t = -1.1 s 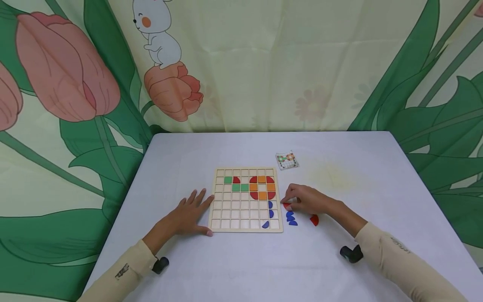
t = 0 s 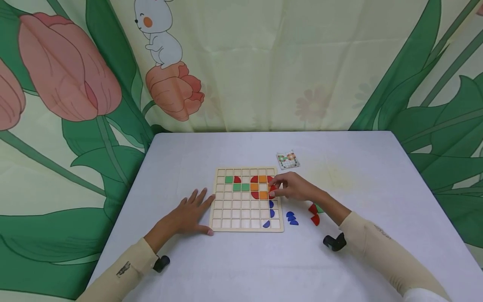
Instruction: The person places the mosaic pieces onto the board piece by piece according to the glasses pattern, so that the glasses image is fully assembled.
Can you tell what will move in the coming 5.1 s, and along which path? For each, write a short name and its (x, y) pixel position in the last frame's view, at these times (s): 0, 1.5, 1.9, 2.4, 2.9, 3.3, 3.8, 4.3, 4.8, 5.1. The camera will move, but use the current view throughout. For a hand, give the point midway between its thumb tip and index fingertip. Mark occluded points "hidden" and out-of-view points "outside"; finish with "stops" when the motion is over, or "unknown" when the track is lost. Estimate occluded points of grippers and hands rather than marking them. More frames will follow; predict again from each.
red quarter-circle piece: (272, 188) (223, 178) stops
right hand: (272, 192) (225, 180) (225, 180) (224, 181) (224, 181) (237, 181) (290, 190) (318, 201) stops

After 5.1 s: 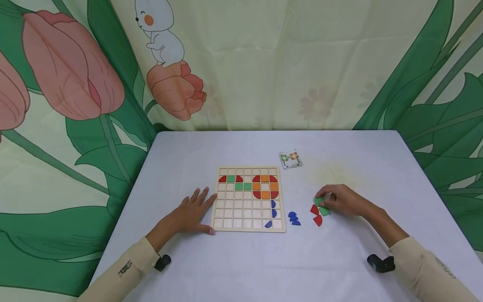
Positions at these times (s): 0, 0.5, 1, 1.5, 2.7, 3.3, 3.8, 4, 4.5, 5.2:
green square piece: (318, 201) (304, 192) (268, 188) (241, 188) (222, 186) stops
right hand: (322, 203) (306, 192) (270, 190) (245, 187) (224, 188) (224, 188) (233, 186) (252, 184) (301, 201) (316, 212)

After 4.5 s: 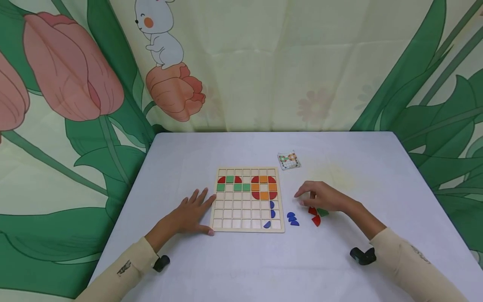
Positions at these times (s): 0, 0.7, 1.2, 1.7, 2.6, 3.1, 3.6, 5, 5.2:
red quarter-circle piece: (312, 211) (313, 210) (313, 210) (312, 206) (268, 196) (250, 193) (234, 194) (220, 195) (220, 195)
right hand: (299, 202) (314, 212) (313, 212) (310, 211) (264, 202) (245, 196) (235, 195) (224, 197) (224, 197)

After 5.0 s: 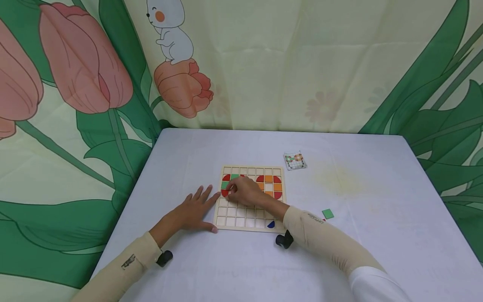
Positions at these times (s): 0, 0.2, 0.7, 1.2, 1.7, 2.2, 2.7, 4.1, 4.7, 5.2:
green square piece: (328, 214) (328, 214) (328, 214) (328, 214) (328, 214) (329, 212) (330, 211) (267, 196) (240, 194) (234, 193)
right hand: (228, 195) (228, 195) (230, 196) (263, 201) (320, 210) (331, 215) (331, 214) (269, 198) (243, 195) (235, 195)

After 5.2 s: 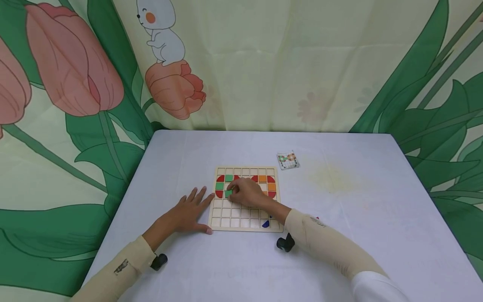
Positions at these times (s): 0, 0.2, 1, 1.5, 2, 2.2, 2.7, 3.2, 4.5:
red quarter-circle piece: (317, 218) (317, 218) (317, 218) (317, 218) (317, 223) (317, 221) (319, 222) (310, 215) (245, 195)
right hand: (229, 195) (229, 195) (240, 197) (283, 204) (315, 219) (317, 222) (318, 227) (307, 219) (245, 197)

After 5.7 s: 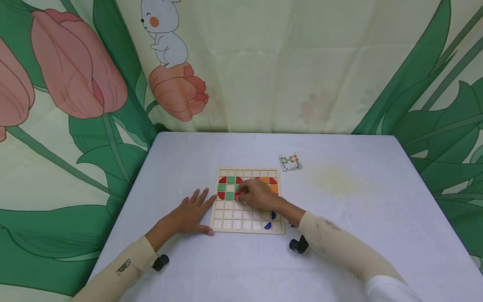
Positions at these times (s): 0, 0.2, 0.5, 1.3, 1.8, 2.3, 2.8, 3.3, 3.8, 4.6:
blue semicircle piece: (292, 216) (292, 216) (292, 216) (289, 213) (290, 213) (289, 212) (284, 201) (266, 198) (249, 199) (230, 205)
right hand: (240, 197) (249, 196) (278, 200) (291, 213) (293, 215) (291, 216) (283, 205) (264, 203) (249, 204) (230, 203)

